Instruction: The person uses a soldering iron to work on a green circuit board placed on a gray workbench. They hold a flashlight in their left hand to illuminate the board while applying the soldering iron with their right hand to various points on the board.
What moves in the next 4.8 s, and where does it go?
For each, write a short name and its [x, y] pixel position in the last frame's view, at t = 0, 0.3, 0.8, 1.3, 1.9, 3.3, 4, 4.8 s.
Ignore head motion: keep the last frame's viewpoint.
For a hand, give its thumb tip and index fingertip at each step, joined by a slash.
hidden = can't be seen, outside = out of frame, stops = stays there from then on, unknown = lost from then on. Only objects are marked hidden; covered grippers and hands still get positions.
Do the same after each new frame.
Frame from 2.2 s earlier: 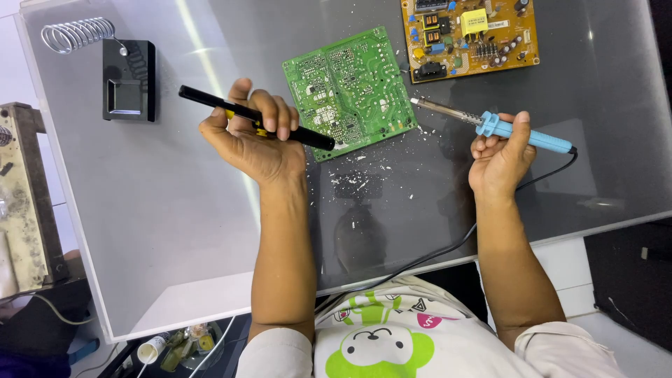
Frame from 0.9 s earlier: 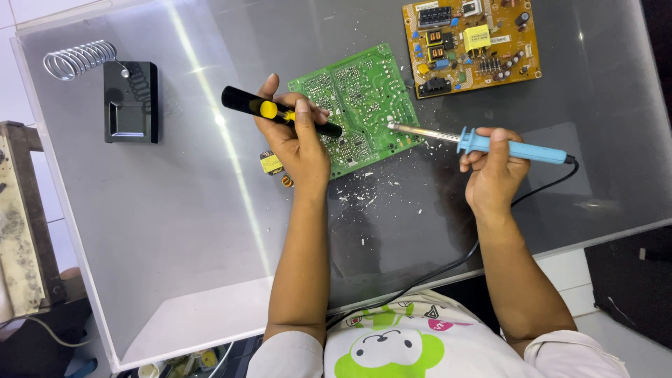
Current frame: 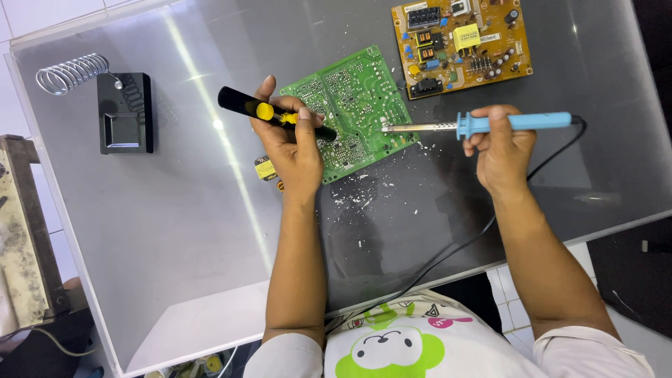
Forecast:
blue-handled soldering iron: [476, 125] [495, 104] [479, 122] [477, 123] [462, 121] [499, 56] [461, 92] [466, 101]
black and yellow desoldering pump: [279, 116] [279, 114] [279, 115] [280, 114] [278, 115] [245, 90] [265, 97] [270, 90]
left hand: [302, 108]/[267, 83] [301, 108]/[269, 83] [302, 108]/[269, 81] [303, 108]/[270, 80] [301, 108]/[268, 81] [262, 84]/[218, 60] [280, 88]/[247, 64] [287, 85]/[264, 64]
right hand: [495, 108]/[476, 114] [519, 86]/[497, 97] [504, 106]/[481, 108] [504, 105]/[477, 110] [483, 100]/[460, 110] [544, 25]/[511, 48] [487, 64]/[457, 84] [495, 77]/[465, 91]

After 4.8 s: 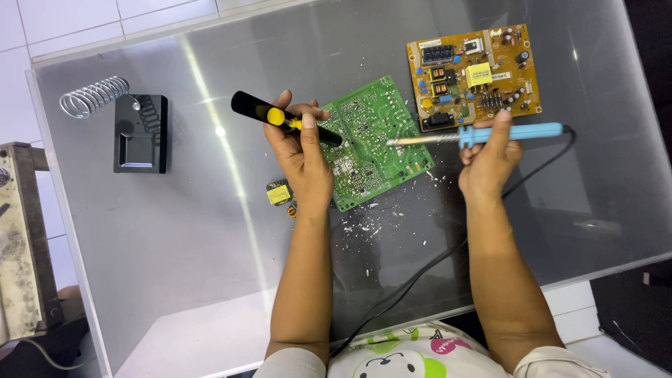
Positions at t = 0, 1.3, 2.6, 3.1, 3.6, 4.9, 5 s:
blue-handled soldering iron: [477, 135] [493, 137] [502, 120] [502, 122] [457, 122] [451, 111] [448, 113]
black and yellow desoldering pump: [289, 122] [303, 128] [298, 121] [299, 126] [278, 127] [265, 130] [274, 129]
left hand: [305, 117]/[285, 97] [319, 123]/[303, 104] [312, 119]/[294, 99] [313, 121]/[293, 101] [291, 121]/[272, 104] [259, 119]/[252, 109] [266, 116]/[262, 107]
right hand: [506, 115]/[476, 125] [528, 121]/[494, 128] [534, 104]/[502, 111] [538, 107]/[505, 111] [489, 120]/[464, 112] [492, 101]/[456, 102] [489, 103]/[453, 105]

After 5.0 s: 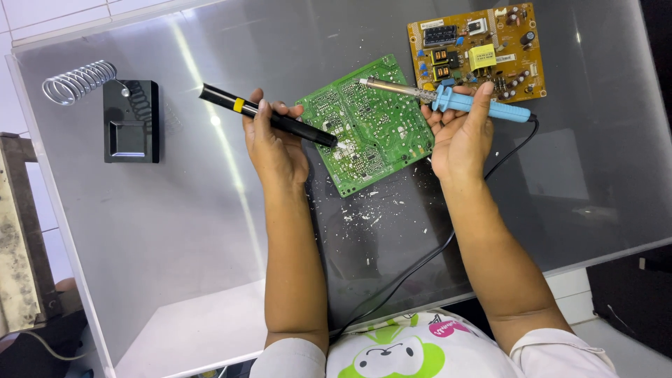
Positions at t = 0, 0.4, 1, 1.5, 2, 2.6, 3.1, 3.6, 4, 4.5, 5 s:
blue-handled soldering iron: [449, 99] [452, 115] [475, 84] [459, 100] [442, 113] [431, 116] [433, 118] [433, 118] [431, 122] [423, 161] [415, 174]
black and yellow desoldering pump: [270, 117] [265, 116] [250, 111] [256, 111] [257, 117] [253, 119] [254, 119] [254, 118] [252, 118] [255, 138] [261, 132]
green circuit board: [365, 125] [361, 139] stops
left hand: [261, 104]/[257, 95] [266, 105]/[260, 93] [261, 107]/[240, 87] [271, 104]/[250, 91] [270, 109]/[250, 95] [267, 110]/[248, 96] [267, 111]/[249, 95] [268, 110]/[249, 95] [267, 110]/[248, 94] [268, 130]/[246, 116] [275, 125]/[254, 108]
right hand: [493, 88]/[455, 90] [493, 101]/[456, 108] [512, 54]/[480, 77] [497, 78]/[460, 90] [477, 92]/[444, 102] [463, 97]/[431, 106] [463, 100]/[433, 110] [461, 101]/[433, 111] [450, 102]/[432, 114] [434, 152]/[426, 154] [425, 169]/[420, 171]

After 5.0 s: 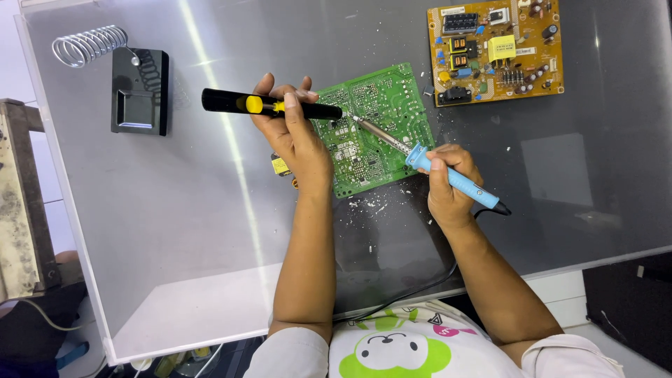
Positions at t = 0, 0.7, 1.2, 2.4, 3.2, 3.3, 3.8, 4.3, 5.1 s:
blue-handled soldering iron: [425, 162] [442, 152] [444, 149] [454, 148] [445, 125] [445, 127] [442, 129] [437, 139] [472, 134]
black and yellow desoldering pump: [273, 106] [292, 106] [247, 122] [266, 114] [247, 107] [250, 107] [255, 105] [261, 104] [277, 102]
left hand: [288, 99]/[268, 80] [311, 99]/[291, 80] [177, 155]/[259, 130] [246, 104]/[240, 89] [250, 94]/[208, 87] [251, 94]/[210, 88] [256, 94]/[223, 85] [261, 95]/[228, 84] [286, 96]/[253, 79]
right hand: [436, 156]/[430, 158] [465, 150]/[449, 145] [470, 147]/[451, 141] [485, 146]/[463, 138] [471, 114]/[449, 114] [470, 116]/[448, 116] [467, 118]/[445, 119] [450, 131]/[442, 133] [505, 128]/[480, 131]

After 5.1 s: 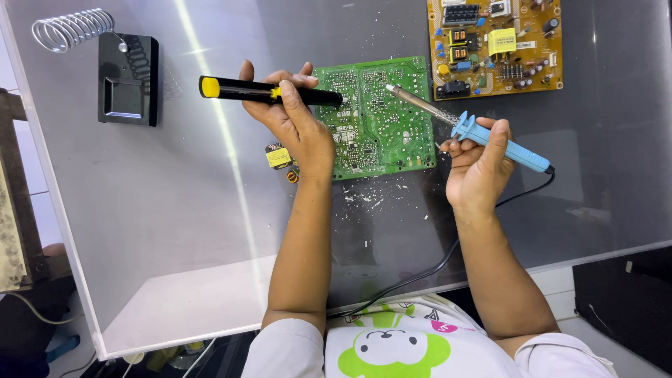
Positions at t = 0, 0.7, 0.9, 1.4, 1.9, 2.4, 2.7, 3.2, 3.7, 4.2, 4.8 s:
blue-handled soldering iron: [471, 129] [474, 145] [472, 148] [484, 170] [502, 179] [474, 196] [472, 196] [471, 199] [473, 195] [472, 192] [487, 196]
black and yellow desoldering pump: [273, 93] [324, 196] [328, 205] [285, 210] [281, 210] [299, 225] [304, 232] [304, 233] [304, 231] [322, 224] [344, 214]
green circuit board: [375, 118] [387, 136] [391, 139] [383, 159] stops
left hand: [282, 87]/[248, 68] [348, 184]/[328, 161] [351, 193]/[332, 169] [303, 201]/[281, 178] [296, 200]/[266, 185] [314, 219]/[291, 197] [319, 223]/[297, 202] [318, 226]/[299, 203] [324, 222]/[298, 201] [340, 219]/[313, 195] [363, 209]/[350, 187]
right hand: [504, 123]/[480, 126] [514, 138]/[481, 131] [510, 142]/[479, 136] [485, 170]/[490, 158] [538, 167]/[504, 174] [496, 184]/[476, 187] [494, 184]/[473, 187] [491, 186]/[473, 189] [480, 180]/[472, 186] [478, 177]/[471, 182] [508, 186]/[490, 186]

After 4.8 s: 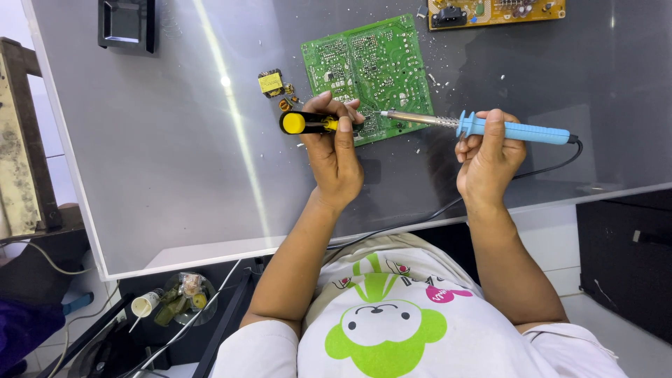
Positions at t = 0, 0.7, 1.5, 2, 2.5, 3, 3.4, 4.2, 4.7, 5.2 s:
blue-handled soldering iron: [476, 126] [461, 133] [459, 131] [471, 127] [461, 136] [456, 136] [454, 135] [452, 117] [489, 113] [552, 109]
black and yellow desoldering pump: [322, 124] [262, 145] [283, 115] [309, 111] [290, 129] [250, 134] [264, 122] [297, 110] [334, 105] [264, 130]
left hand: [342, 120]/[328, 93] [218, 141]/[270, 130] [298, 109]/[280, 88] [334, 104]/[315, 83] [241, 158]/[318, 135] [227, 125]/[240, 108] [241, 118]/[264, 107] [305, 105]/[308, 92] [355, 101]/[347, 78] [197, 166]/[290, 143]
right hand: [497, 113]/[479, 117] [477, 120]/[463, 122] [471, 117]/[461, 121] [487, 115]/[474, 116] [473, 123]/[463, 125] [467, 124]/[458, 126] [465, 124]/[458, 127] [457, 99]/[451, 108] [512, 102]/[493, 104] [588, 91]/[558, 106]

